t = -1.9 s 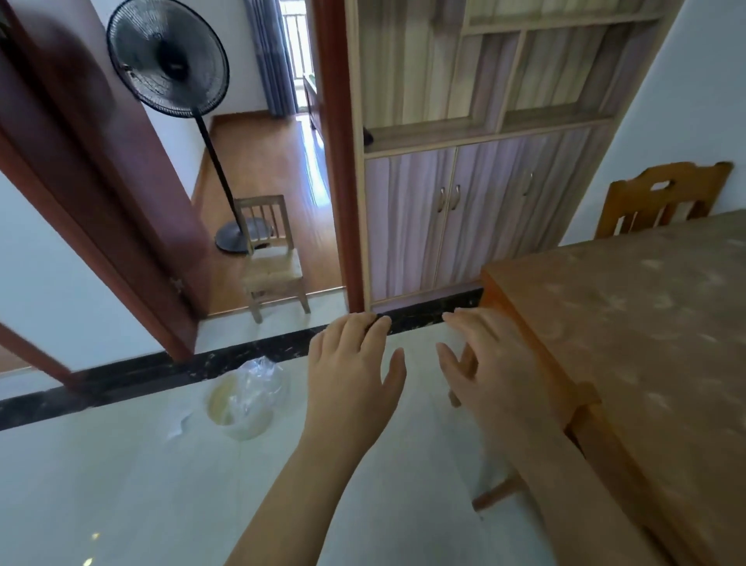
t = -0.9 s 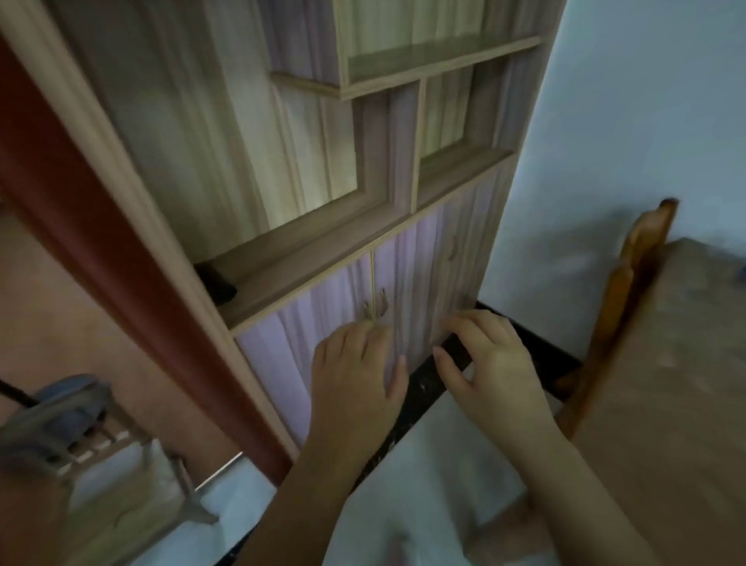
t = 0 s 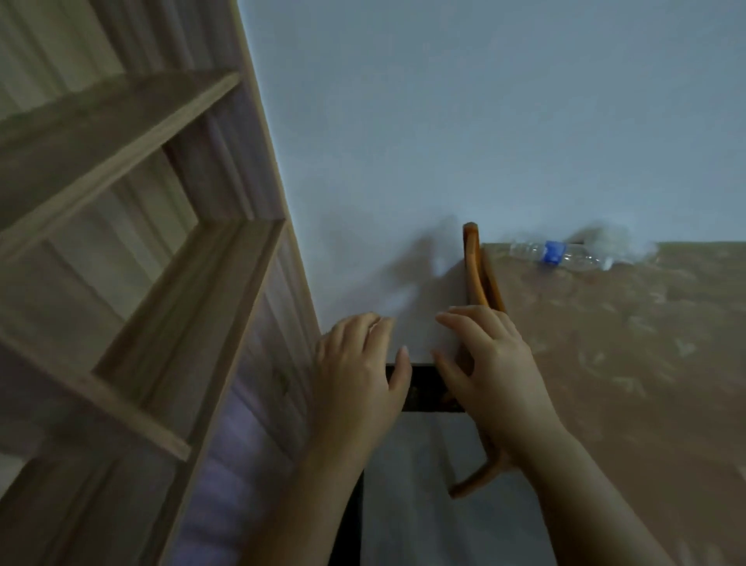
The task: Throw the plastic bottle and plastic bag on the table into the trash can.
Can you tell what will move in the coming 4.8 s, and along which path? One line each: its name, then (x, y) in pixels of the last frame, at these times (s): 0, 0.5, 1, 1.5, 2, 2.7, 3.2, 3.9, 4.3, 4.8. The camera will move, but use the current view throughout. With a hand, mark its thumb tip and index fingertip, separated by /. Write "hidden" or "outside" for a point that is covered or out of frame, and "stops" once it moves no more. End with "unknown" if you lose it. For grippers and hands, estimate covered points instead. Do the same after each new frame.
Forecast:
clear plastic bottle with blue label: (559, 254) (559, 254) (559, 254) (559, 254) (560, 252) (554, 261) (554, 264) (555, 250) (559, 240) (580, 254)
crumpled translucent white plastic bag: (618, 244) (618, 244) (618, 244) (618, 244) (618, 244) (603, 242) (602, 240) (633, 246) (645, 255) (643, 285)
left hand: (400, 346)/(388, 325) (484, 233)/(480, 219) (537, 202)/(539, 196) (559, 217)/(562, 211) (572, 247)/(571, 232) (565, 259)/(566, 244) (562, 263)/(565, 247) (560, 249)/(569, 232) (563, 242)/(570, 221) (584, 254)/(597, 234)
right hand: (436, 350)/(439, 317) (512, 233)/(521, 215) (571, 212)/(578, 201) (596, 222)/(609, 212) (612, 232)/(629, 222) (609, 242)/(615, 239) (615, 239)/(615, 239) (655, 240)/(653, 239) (667, 248)/(665, 245) (674, 281)/(675, 277)

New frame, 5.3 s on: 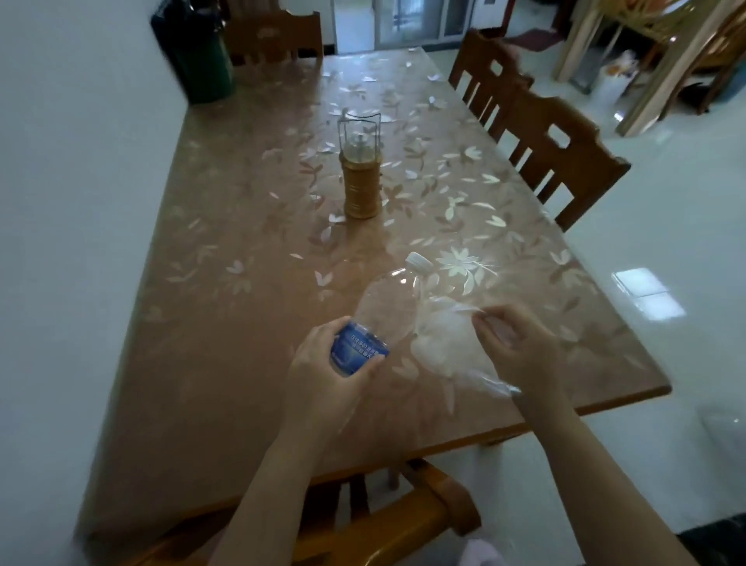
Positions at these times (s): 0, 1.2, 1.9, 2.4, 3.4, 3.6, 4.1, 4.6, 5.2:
clear plastic bottle with blue label: (360, 345) outside outside outside outside outside outside outside outside
crumpled translucent white plastic bag: (452, 342) outside outside outside outside outside outside outside outside
left hand: (383, 359)/(355, 317) outside outside outside/(737, 90) outside outside outside outside outside
right hand: (473, 318)/(474, 313) outside outside outside outside outside outside outside outside

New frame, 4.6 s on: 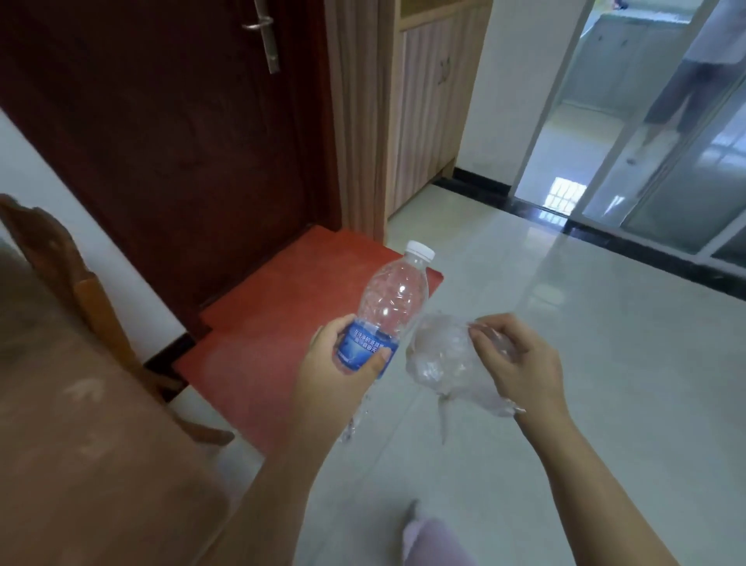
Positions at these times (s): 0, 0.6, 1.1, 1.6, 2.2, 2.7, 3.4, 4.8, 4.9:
clear plastic bottle with blue label: (368, 344) (278, 203) (165, 144) (71, 109) outside outside outside outside outside
crumpled translucent white plastic bag: (450, 359) (340, 188) (223, 136) (125, 83) outside outside outside stops
left hand: (383, 352)/(358, 315) (296, 204)/(267, 200) (183, 147)/(152, 145) (86, 115)/(44, 110) outside outside outside outside outside
right hand: (471, 335)/(470, 334) (349, 183)/(344, 172) (233, 135)/(225, 128) (124, 89)/(122, 84) outside outside outside outside outside

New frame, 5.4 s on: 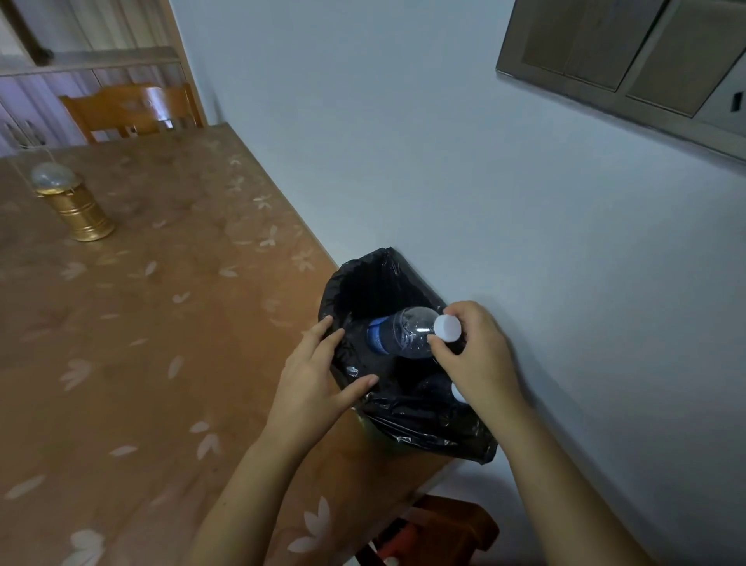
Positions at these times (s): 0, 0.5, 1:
clear plastic bottle with blue label: (394, 334) (397, 346) (394, 352)
left hand: (376, 374)/(342, 321) (372, 373)/(343, 324) (374, 385)/(358, 339)
right hand: (430, 334)/(441, 315) (432, 352)/(436, 330) (437, 369)/(445, 339)

